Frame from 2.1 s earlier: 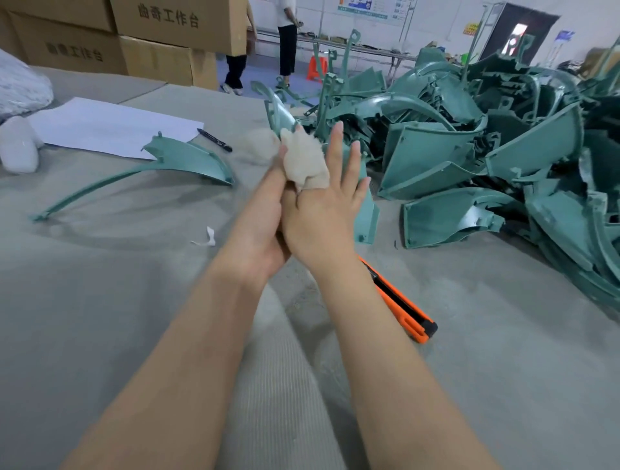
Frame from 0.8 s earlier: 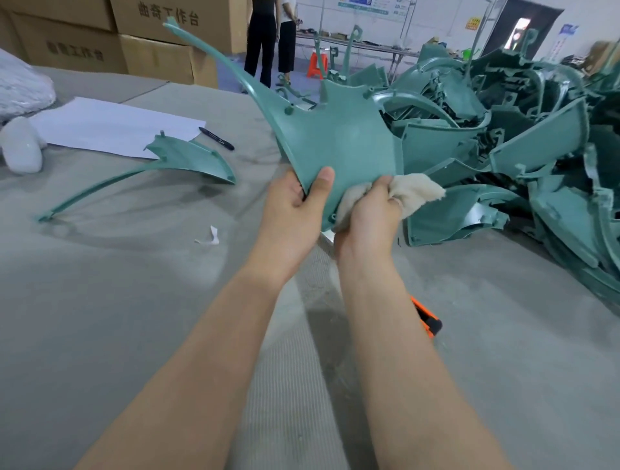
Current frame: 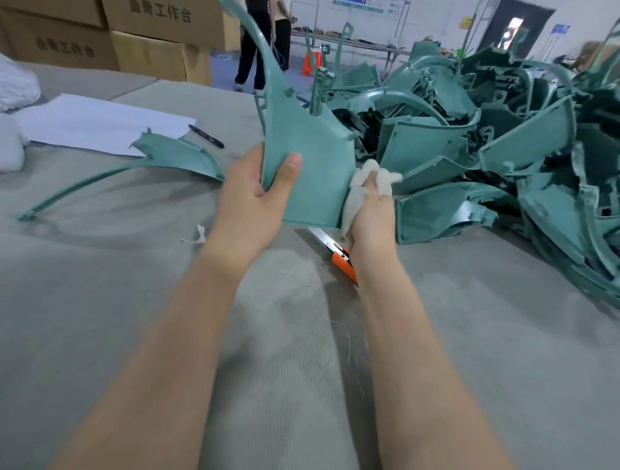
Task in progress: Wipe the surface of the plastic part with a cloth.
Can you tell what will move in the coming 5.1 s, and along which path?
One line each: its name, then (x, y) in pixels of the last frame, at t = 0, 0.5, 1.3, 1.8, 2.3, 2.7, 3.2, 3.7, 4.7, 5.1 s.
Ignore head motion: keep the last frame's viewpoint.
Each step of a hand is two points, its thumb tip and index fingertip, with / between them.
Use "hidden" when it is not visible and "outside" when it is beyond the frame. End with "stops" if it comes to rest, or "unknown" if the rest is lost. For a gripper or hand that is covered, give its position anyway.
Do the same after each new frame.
green plastic part with long arm: (308, 160) (296, 167) (290, 161) (268, 150) (284, 152) (266, 137) (326, 145) (300, 161) (270, 159) (264, 153)
off-white cloth: (366, 189) (362, 176) (382, 182) (372, 201) (346, 203) (352, 202) (397, 200) (353, 203) (322, 150) (313, 145)
left hand: (298, 148)/(307, 145) (277, 152)/(287, 148) (265, 153)/(269, 142) (244, 143)/(246, 130) (269, 150)/(273, 139) (249, 142)/(255, 127) (300, 158)/(314, 143) (246, 202)/(272, 150) (287, 160)/(301, 164) (269, 147)/(284, 149)
right hand: (359, 177)/(343, 186) (356, 181)/(345, 179) (377, 166)/(361, 182) (375, 207)/(369, 187) (350, 163)/(347, 195) (383, 172)/(347, 186) (415, 185)/(388, 186) (350, 146)/(328, 170) (323, 147)/(330, 122) (310, 159)/(313, 164)

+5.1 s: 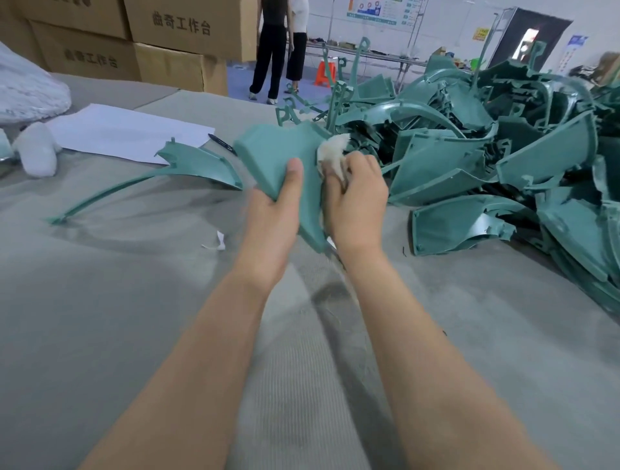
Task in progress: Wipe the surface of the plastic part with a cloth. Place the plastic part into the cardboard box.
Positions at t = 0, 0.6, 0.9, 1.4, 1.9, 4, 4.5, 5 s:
green plastic part with long arm: (286, 165) (291, 170) (292, 184) (278, 165) (276, 163) hidden hidden hidden
off-white cloth: (333, 157) (400, 128) (409, 117) (325, 202) (334, 198) hidden (362, 227) (362, 227)
left hand: (290, 159)/(306, 161) (264, 167)/(272, 157) (273, 179)/(280, 169) (269, 165)/(275, 159) (281, 164)/(287, 158) unknown
right hand: (329, 171)/(333, 176) (406, 118)/(408, 129) (424, 105)/(400, 115) (334, 179)/(319, 195) (326, 180)/(336, 180) unknown

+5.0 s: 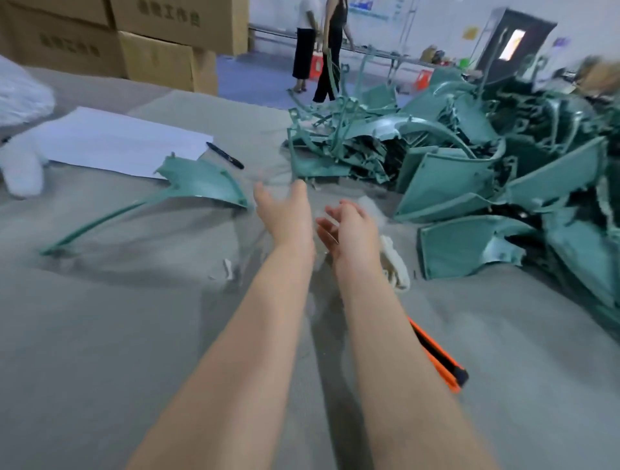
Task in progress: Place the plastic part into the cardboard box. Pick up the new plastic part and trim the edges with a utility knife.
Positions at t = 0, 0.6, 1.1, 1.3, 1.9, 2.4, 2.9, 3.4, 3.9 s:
off-white cloth: (389, 257) (389, 257) (389, 257) (389, 257) (389, 257) (378, 236) (438, 294) stops
green plastic part with long arm: (320, 163) (320, 163) (319, 157) (311, 178) (227, 185) (296, 158) (313, 181) (302, 183) (309, 185)
orange utility knife: (436, 354) (436, 354) (436, 354) (436, 354) (436, 354) (436, 354) (424, 367) (433, 336) (437, 292)
left hand: (299, 185)/(267, 181) (335, 157)/(357, 184) (312, 168)/(329, 174) (296, 185)/(313, 203) (242, 193)/(248, 203) (274, 183)/(299, 190) (287, 197)/(311, 210) (281, 200)/(297, 207) (291, 202)/(303, 206)
right hand: (339, 212)/(338, 202) (373, 164)/(343, 172) (323, 155)/(327, 160) (325, 147)/(320, 164) (325, 264)/(316, 260) (406, 241)/(407, 236) (362, 301)/(390, 307) (380, 253)/(396, 248) (382, 196)/(400, 199)

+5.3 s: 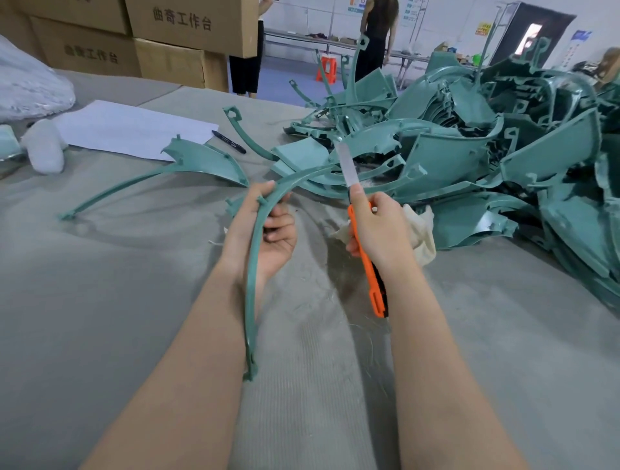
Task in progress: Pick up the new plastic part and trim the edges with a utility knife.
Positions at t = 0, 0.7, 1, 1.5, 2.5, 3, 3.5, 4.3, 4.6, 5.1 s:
green plastic part with long arm: (281, 189) (282, 189) (270, 194) (263, 193) (256, 192) (258, 195) (260, 198) hidden hidden (252, 185)
orange utility knife: (364, 242) (358, 241) (317, 236) (265, 246) (287, 236) (247, 277) (302, 233) (256, 255) (240, 258) (189, 304)
left hand: (280, 183)/(289, 193) (289, 182)/(292, 192) (277, 186)/(280, 195) (259, 192)/(269, 193) (260, 180)/(256, 193) unknown
right hand: (356, 181)/(355, 214) (353, 178)/(347, 216) (307, 187)/(311, 227) (261, 215)/(263, 249) (283, 203)/(297, 242) (225, 273)/(262, 296) (298, 200)/(315, 240) (256, 239)/(279, 267) (248, 246)/(276, 276) (231, 285)/(263, 319)

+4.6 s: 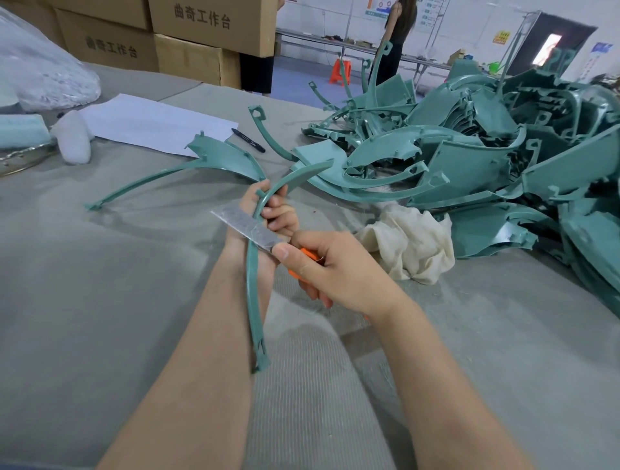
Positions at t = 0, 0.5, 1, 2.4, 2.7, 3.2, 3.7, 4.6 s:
green plastic part with long arm: hidden (276, 185) (323, 191) (278, 200) (270, 196) (277, 195) (271, 197) (283, 199)
orange utility knife: (302, 258) (303, 307) (401, 252) (353, 269) (334, 269) (339, 262) (345, 268) (335, 266)
right hand: (274, 244)/(300, 276) (262, 282)/(289, 317) (411, 197)/(384, 222) (321, 232)/(318, 260) (282, 278)/(308, 253) (295, 252)/(314, 261) (309, 265)/(315, 270) (312, 222)/(327, 266)

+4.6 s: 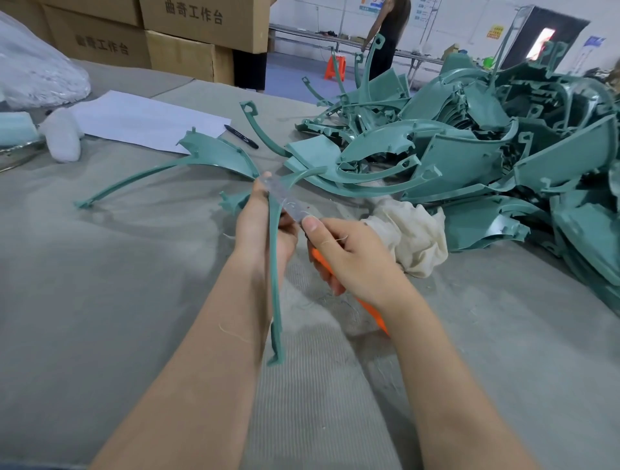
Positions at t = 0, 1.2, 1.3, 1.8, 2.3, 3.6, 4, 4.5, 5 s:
green plastic part with long arm: (275, 194) (366, 181) (351, 199) (322, 186) (326, 183) (322, 177) (315, 173) (306, 161) (324, 176)
orange utility knife: (327, 260) (430, 237) (424, 237) (425, 234) (400, 234) (402, 229) (387, 230) (328, 237) (397, 228)
left hand: (273, 174)/(276, 194) (290, 162)/(287, 173) (328, 177)/(331, 184) (314, 187)/(318, 180) (318, 190)/(326, 185) (315, 184)/(323, 181) (309, 180)/(320, 178) (288, 176)/(302, 163) (313, 178)/(321, 174)
right hand: (304, 216)/(320, 260) (410, 194)/(420, 208) (399, 196)/(405, 208) (433, 168)/(405, 209) (402, 173)/(394, 224) (408, 173)/(396, 222) (388, 176)/(381, 225) (309, 208)/(322, 249) (393, 164)/(372, 189)

